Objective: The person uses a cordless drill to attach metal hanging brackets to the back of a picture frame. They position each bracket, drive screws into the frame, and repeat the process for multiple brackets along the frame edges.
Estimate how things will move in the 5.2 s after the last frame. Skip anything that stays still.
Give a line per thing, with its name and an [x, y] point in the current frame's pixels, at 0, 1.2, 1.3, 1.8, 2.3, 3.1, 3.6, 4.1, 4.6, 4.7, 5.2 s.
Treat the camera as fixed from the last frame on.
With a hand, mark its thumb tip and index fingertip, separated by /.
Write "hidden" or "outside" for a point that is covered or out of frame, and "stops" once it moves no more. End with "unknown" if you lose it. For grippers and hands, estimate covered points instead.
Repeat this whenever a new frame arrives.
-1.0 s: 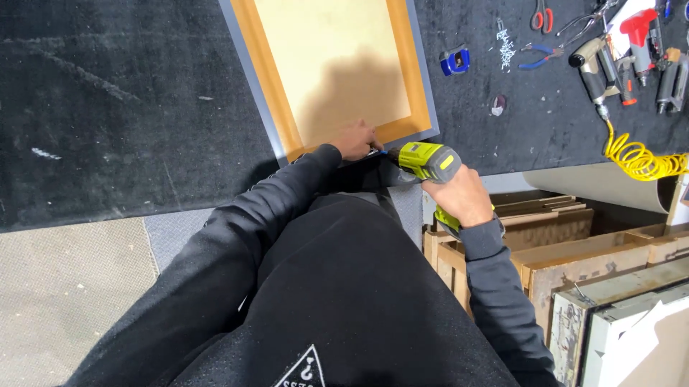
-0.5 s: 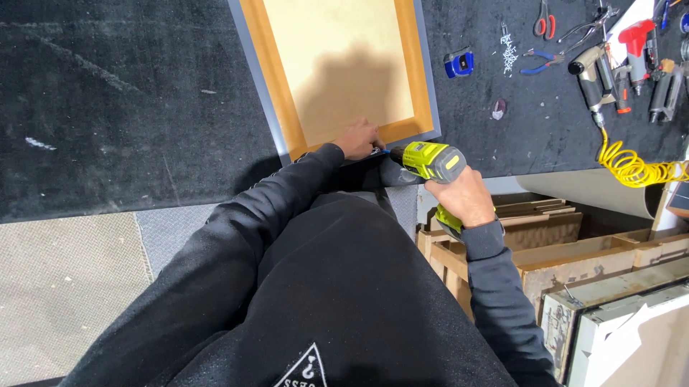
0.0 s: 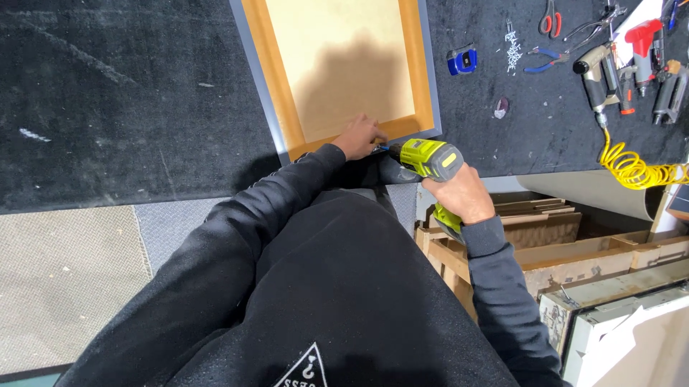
lime green cordless drill: [430, 161] [422, 159] [422, 159] [421, 158] [422, 157] [445, 169] [453, 198] [447, 204] [438, 211] [437, 212] [431, 200]
left hand: [374, 143]/[389, 140] [374, 146]/[383, 125] [374, 146]/[383, 125] [375, 147]/[384, 124] [374, 147]/[383, 125] [372, 153]/[384, 127] [343, 152]/[360, 139] [348, 147]/[355, 135] [346, 149]/[350, 139] [346, 151]/[349, 140] [356, 153]/[364, 149]
right hand: [423, 179]/[432, 168] [415, 172]/[428, 170] [416, 172]/[428, 170] [415, 169]/[429, 170] [415, 170]/[428, 167] [426, 182]/[441, 173] [433, 210]/[431, 226] [422, 214]/[425, 236] [414, 222]/[419, 241] [414, 223]/[418, 245] [413, 211]/[421, 234]

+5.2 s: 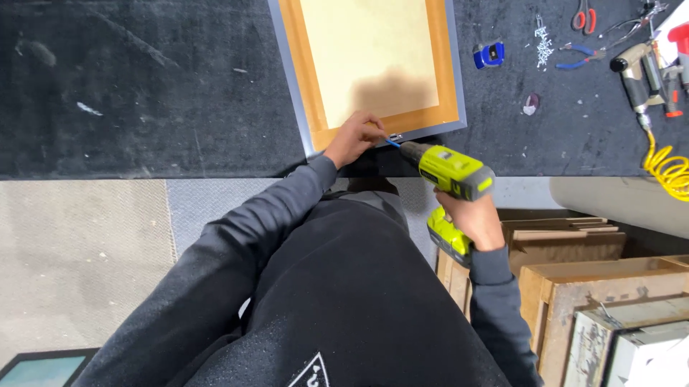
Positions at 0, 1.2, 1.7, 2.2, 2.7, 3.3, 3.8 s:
lime green cordless drill: [453, 176] [439, 148] [432, 144] stops
left hand: [379, 139]/[388, 135] [370, 143]/[392, 138] [368, 140]/[393, 126] [385, 98]/[393, 94] [367, 120]/[371, 114] [367, 128]/[374, 123] [365, 128]/[373, 123]
right hand: [434, 188]/[441, 213] [427, 167]/[438, 159] [423, 161]/[440, 150] [431, 165]/[433, 145] [433, 166]/[433, 145] [419, 159]/[436, 154] [419, 158]/[437, 154]

